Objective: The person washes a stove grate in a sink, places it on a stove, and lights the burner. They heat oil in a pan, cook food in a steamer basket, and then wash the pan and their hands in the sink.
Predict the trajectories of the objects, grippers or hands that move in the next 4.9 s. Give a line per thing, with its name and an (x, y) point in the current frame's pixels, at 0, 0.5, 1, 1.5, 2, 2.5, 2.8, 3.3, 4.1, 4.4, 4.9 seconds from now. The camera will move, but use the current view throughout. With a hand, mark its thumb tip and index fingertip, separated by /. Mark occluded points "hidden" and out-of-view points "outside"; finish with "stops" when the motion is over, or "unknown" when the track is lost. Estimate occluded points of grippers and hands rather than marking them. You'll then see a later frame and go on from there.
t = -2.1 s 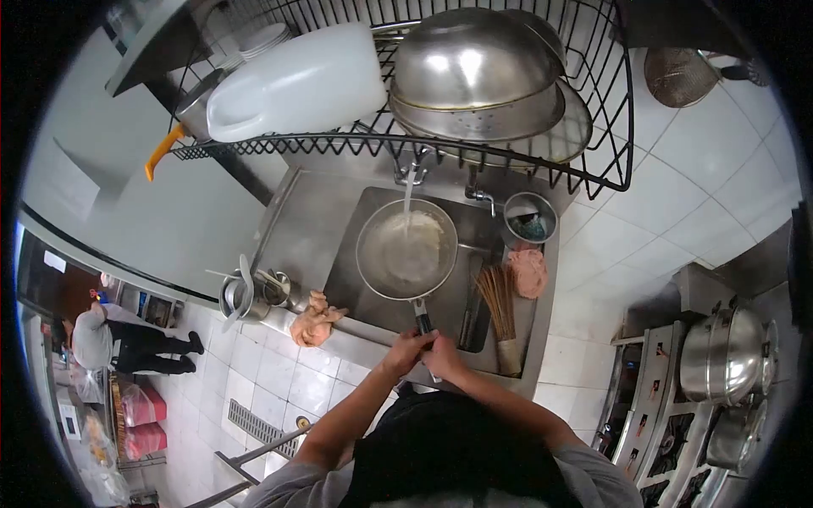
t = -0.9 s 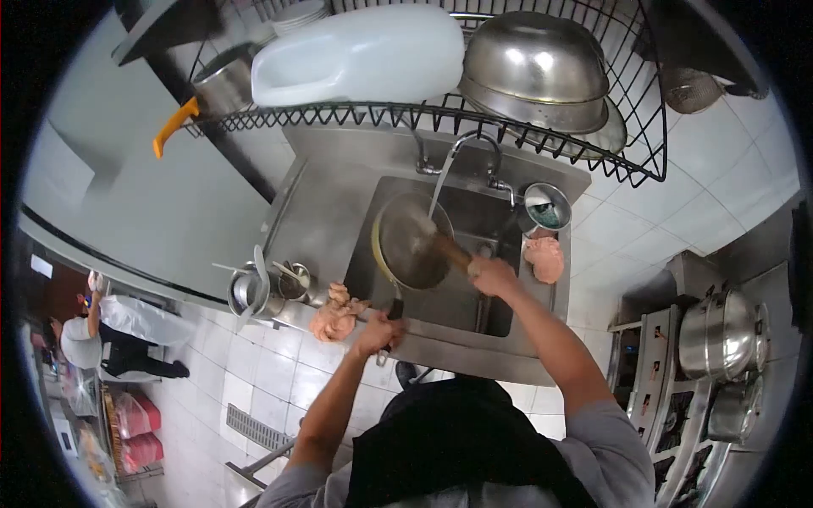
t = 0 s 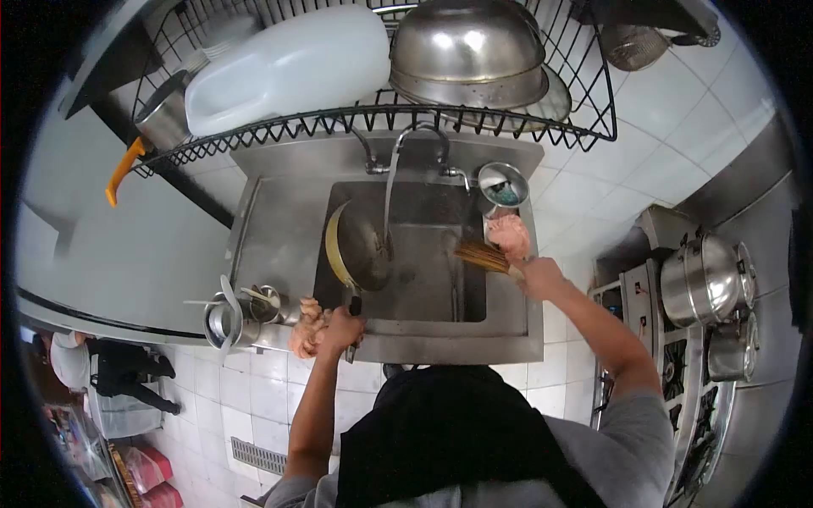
frying pan with yellowish underside: (358, 246) (365, 242) (395, 241) (382, 231) (383, 231) (378, 238) (376, 242) (376, 240) (349, 249) (385, 233) (639, 374)
bamboo wok brush: (492, 260) (530, 275) (574, 24) (571, 81) (571, 81) (571, 81) (571, 81) (571, 81) (571, 81) (571, 81) hidden
left hand: (364, 319)/(363, 326) (360, 308)/(355, 310) (383, 281)/(376, 287) (372, 300)/(360, 313) (387, 255)/(382, 264) (400, 188)/(411, 188) (393, 220)/(402, 221) (376, 293)/(374, 300) (322, 344)/(315, 326) (342, 340)/(333, 320) (573, 418)/(569, 412)
right hand: (519, 284)/(509, 254) (588, 330)/(581, 280) (621, 71)/(642, 47) (406, 208)/(396, 215) (401, 158)/(389, 157) (426, 152)/(415, 143) (426, 170)/(415, 170) (445, 194)/(442, 190) (465, 239)/(462, 228) (510, 376)/(507, 367) outside

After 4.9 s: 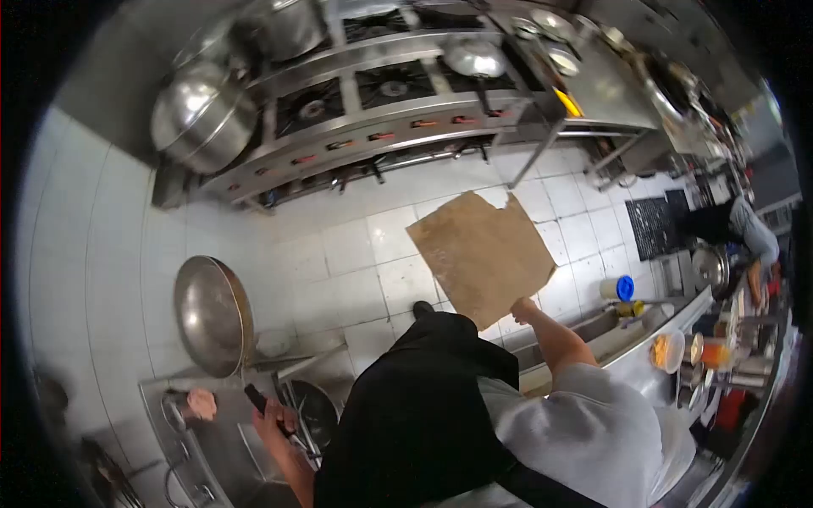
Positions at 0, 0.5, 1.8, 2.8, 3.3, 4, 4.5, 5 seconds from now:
frying pan with yellowish underside: (212, 316) (370, 155) (403, 49) (492, 47) (530, 5) (564, 7) (552, 13) (552, 13)
steel pan with black handle: (474, 58) (474, 58) (477, 47) (495, 64) (525, 22) (564, 18) (559, 18) hidden
left hand: (273, 400)/(270, 402) (362, 234)/(359, 239) (414, 100)/(409, 104) (494, 85)/(488, 87) (545, 38)/(538, 45) (505, 159)/(498, 169) (517, 156)/(518, 168) (478, 207)/(474, 220)
right hand: (511, 311)/(510, 313) (509, 304)/(505, 301) (496, 86)/(502, 88) (505, 81)/(494, 95) (547, 46)/(538, 58) (576, 32)/(578, 42) (583, 38)/(586, 39) (552, 105)/(555, 105)

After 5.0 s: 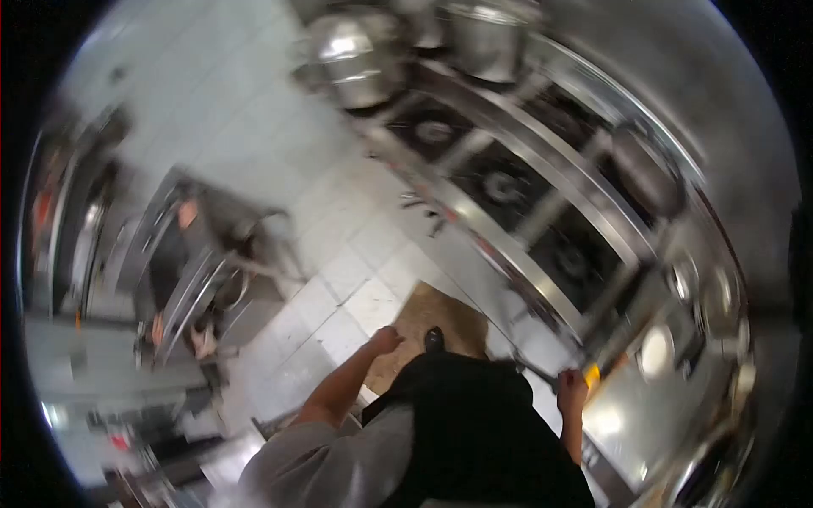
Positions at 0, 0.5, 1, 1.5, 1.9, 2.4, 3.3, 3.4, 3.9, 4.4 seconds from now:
peach dishcloth: hidden (156, 327) (156, 327) (156, 327) (156, 327) (154, 323) (152, 254) (155, 247) (153, 267) (162, 302)
metal tongs: hidden hidden hidden hidden (193, 255) (193, 255) (193, 255) (193, 255) (199, 271) (126, 261)
left hand: (404, 339)/(396, 341) (328, 343)/(332, 345) (281, 316)/(284, 321) (281, 426)/(286, 427) (200, 366)/(201, 367) (155, 324)/(148, 329) (140, 256)/(142, 255) (144, 245)/(144, 243) (140, 273)/(143, 274) (151, 300)/(155, 304)
right hand: (559, 373)/(564, 375) (479, 285)/(477, 284) (416, 242)/(418, 240) (327, 201)/(329, 202) (368, 256)/(371, 255) (274, 214)/(278, 216) (175, 237)/(177, 234) (207, 248)/(211, 248) (213, 267)/(218, 269) (148, 257)/(151, 258)

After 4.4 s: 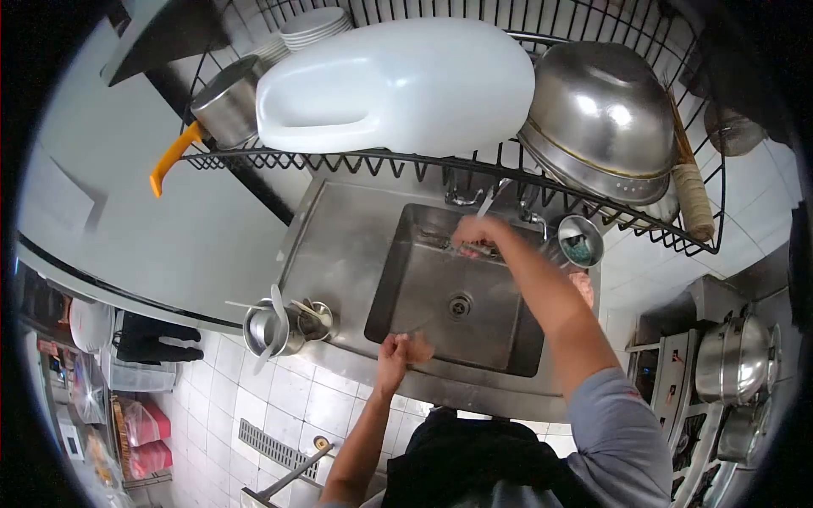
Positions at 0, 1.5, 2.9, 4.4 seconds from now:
peach dishcloth: (414, 347) (498, 234) (474, 249) (476, 237)
metal tongs: (455, 244) outside hidden hidden
left hand: (405, 336)/(405, 347) (507, 200)/(502, 209) (473, 202)/(476, 210) (483, 216)/(484, 209)
right hand: (454, 240)/(458, 249) (724, 94)/(711, 52) (491, 211)/(493, 214) (479, 215)/(460, 220)

